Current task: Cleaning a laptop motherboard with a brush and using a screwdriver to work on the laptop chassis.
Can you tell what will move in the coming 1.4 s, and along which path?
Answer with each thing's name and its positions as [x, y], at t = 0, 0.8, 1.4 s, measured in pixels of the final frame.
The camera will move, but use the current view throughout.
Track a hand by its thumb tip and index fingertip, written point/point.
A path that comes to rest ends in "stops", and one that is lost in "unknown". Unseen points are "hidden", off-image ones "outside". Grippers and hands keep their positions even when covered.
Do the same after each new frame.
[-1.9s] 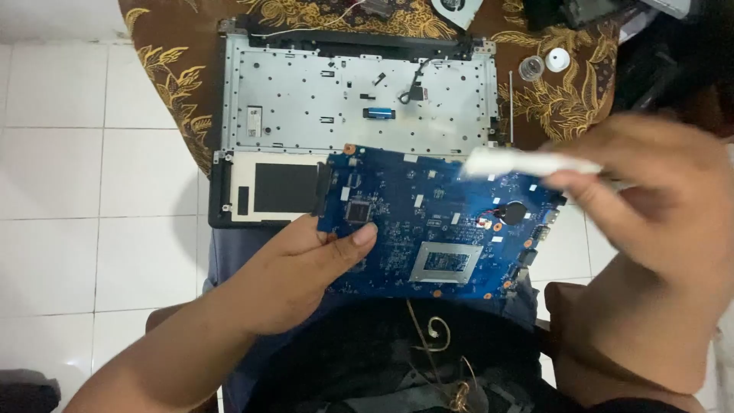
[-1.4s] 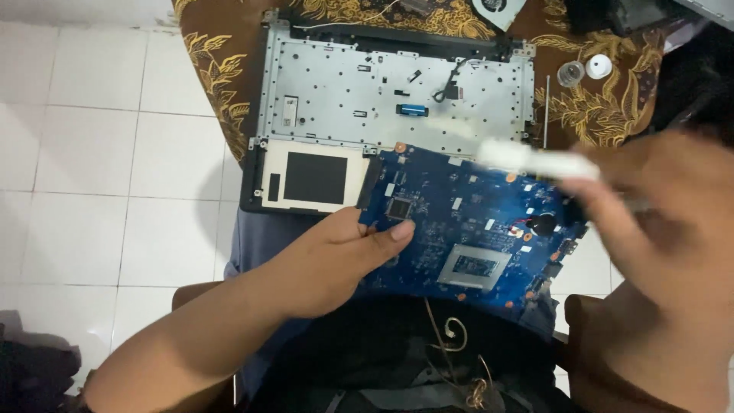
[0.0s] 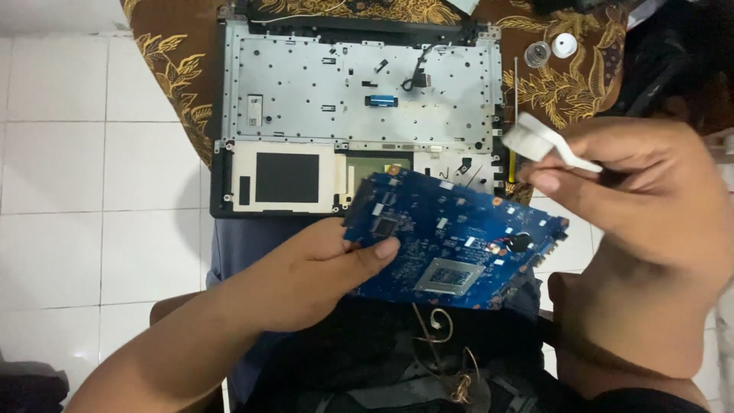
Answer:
blue laptop motherboard: [450, 241] [471, 261] [447, 137]
white toothbrush: [564, 153] [643, 315] [464, 304]
left hand: [397, 240]/[357, 268] [390, 287]/[438, 236] [394, 253]/[417, 229]
right hand: [531, 181]/[526, 164] [576, 270]/[572, 251] [490, 233]/[505, 264]

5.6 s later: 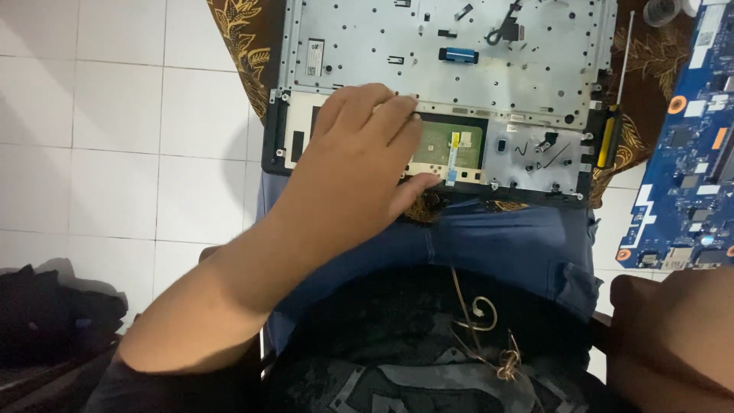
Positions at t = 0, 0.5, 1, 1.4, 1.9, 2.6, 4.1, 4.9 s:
blue laptop motherboard: hidden hidden [603, 124] [533, 127] [511, 146] [539, 137] [512, 162] [469, 156]
white toothbrush: hidden hidden hidden hidden hidden hidden [676, 175] [593, 111]
left hand: [437, 181]/[419, 126] [429, 177]/[425, 160] [437, 182]/[455, 152] [417, 175]/[394, 202] [419, 184]/[422, 187] [408, 173]/[407, 190] [395, 166]/[372, 191] [405, 150]/[412, 186]

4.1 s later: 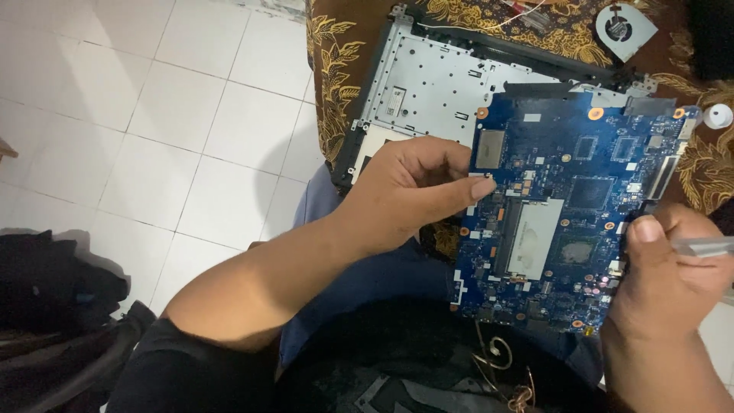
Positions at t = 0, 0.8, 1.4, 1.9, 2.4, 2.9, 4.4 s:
blue laptop motherboard: [564, 206] [530, 194] [528, 215] [518, 218] [510, 219] [502, 202] [482, 144]
white toothbrush: [702, 247] [637, 178] [591, 219] [576, 226] [558, 227] [520, 259] [540, 235]
left hand: [484, 185]/[455, 203] [478, 179]/[470, 212] [487, 194]/[461, 231] [478, 182]/[434, 207] [471, 186]/[460, 164] [459, 157]/[453, 158] [415, 158]/[409, 119]
right hand: [641, 222]/[645, 248] [635, 198]/[661, 165] [610, 240]/[606, 226] [590, 250]/[589, 215] [593, 248]/[570, 225] [574, 273]/[529, 241] [577, 255]/[555, 219]

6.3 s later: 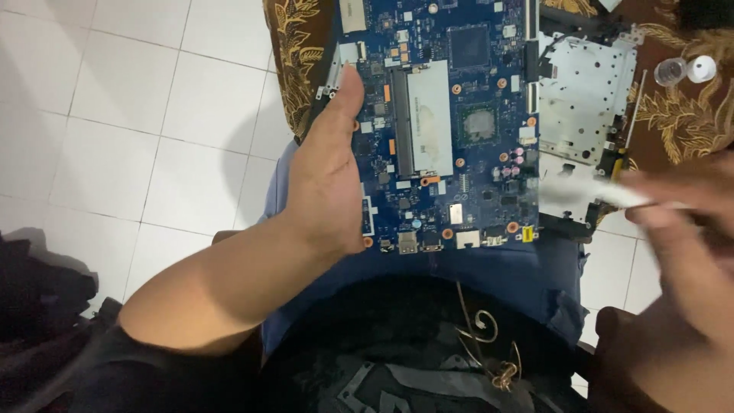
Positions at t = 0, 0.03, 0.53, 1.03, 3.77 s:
blue laptop motherboard: [445, 98] [445, 98] [447, 113] [466, 130] [583, 216]
white toothbrush: [614, 194] [651, 177] [595, 190] [608, 191] outside
left hand: [352, 90]/[340, 85] [351, 99]/[342, 82] [356, 122]/[348, 116] [369, 169]/[367, 133] [512, 287]/[554, 205]
right hand: [641, 214]/[627, 174] [665, 210]/[642, 177] [529, 225]/[547, 225] [546, 214]/[555, 214] [660, 191]/[694, 204]

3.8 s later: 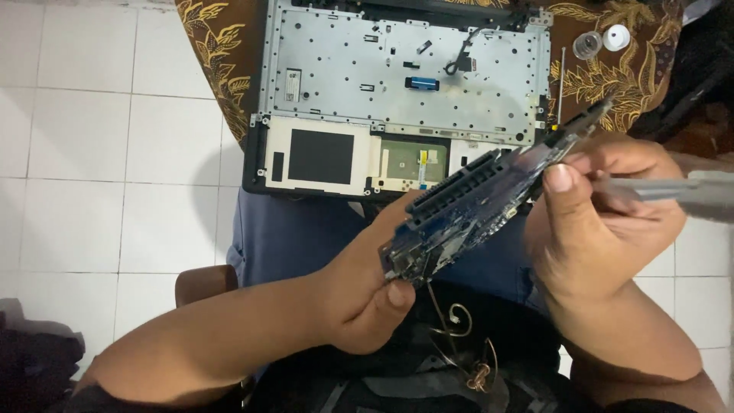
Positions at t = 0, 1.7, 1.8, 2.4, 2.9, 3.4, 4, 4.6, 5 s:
blue laptop motherboard: [487, 201] [430, 178] [420, 171] [418, 168] [433, 187] [430, 182] [377, 125] [352, 112] [338, 113]
white toothbrush: [659, 189] [656, 114] [647, 170] [620, 124] [663, 85] [658, 104] [545, 199] [527, 183] [540, 168]
left hand: [413, 284]/[458, 195] [324, 172]/[351, 182] [317, 145]/[362, 167] [312, 141]/[358, 150] [334, 213]/[338, 167] [335, 189]/[325, 165] [276, 121]/[329, 113] [251, 117]/[287, 107] [236, 130]/[269, 124]
right hand: [557, 164]/[591, 171] [686, 145]/[685, 125] [687, 191]/[670, 186] [646, 135]/[606, 144] [693, 119]/[686, 100] [681, 123]/[679, 102] [562, 217]/[560, 185] [539, 201]/[534, 181] [475, 225]/[483, 212]

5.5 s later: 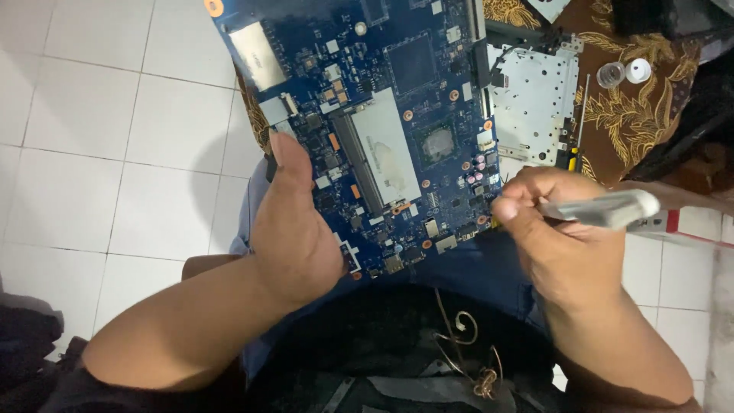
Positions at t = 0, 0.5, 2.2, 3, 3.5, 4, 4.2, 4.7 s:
blue laptop motherboard: [373, 115] [360, 112] [329, 92] [441, 159] [451, 173] [451, 175] [451, 178] [463, 187]
white toothbrush: [585, 212] [556, 180] [489, 190] [549, 209] [564, 215] [545, 191] [548, 175] [505, 208]
left hand: [282, 145]/[316, 171] [269, 166]/[300, 106] [235, 161]/[283, 231] [354, 193]/[360, 129] [356, 167]/[365, 136] [371, 136]/[380, 158] [374, 146]/[388, 140] [428, 181]/[412, 156]
right hand: [503, 200]/[515, 225] [534, 192]/[545, 171] [528, 194]/[526, 163] [580, 235]/[559, 200] [596, 236]/[575, 207] [571, 207]/[561, 168] [564, 208]/[558, 182] [534, 218]/[527, 187]

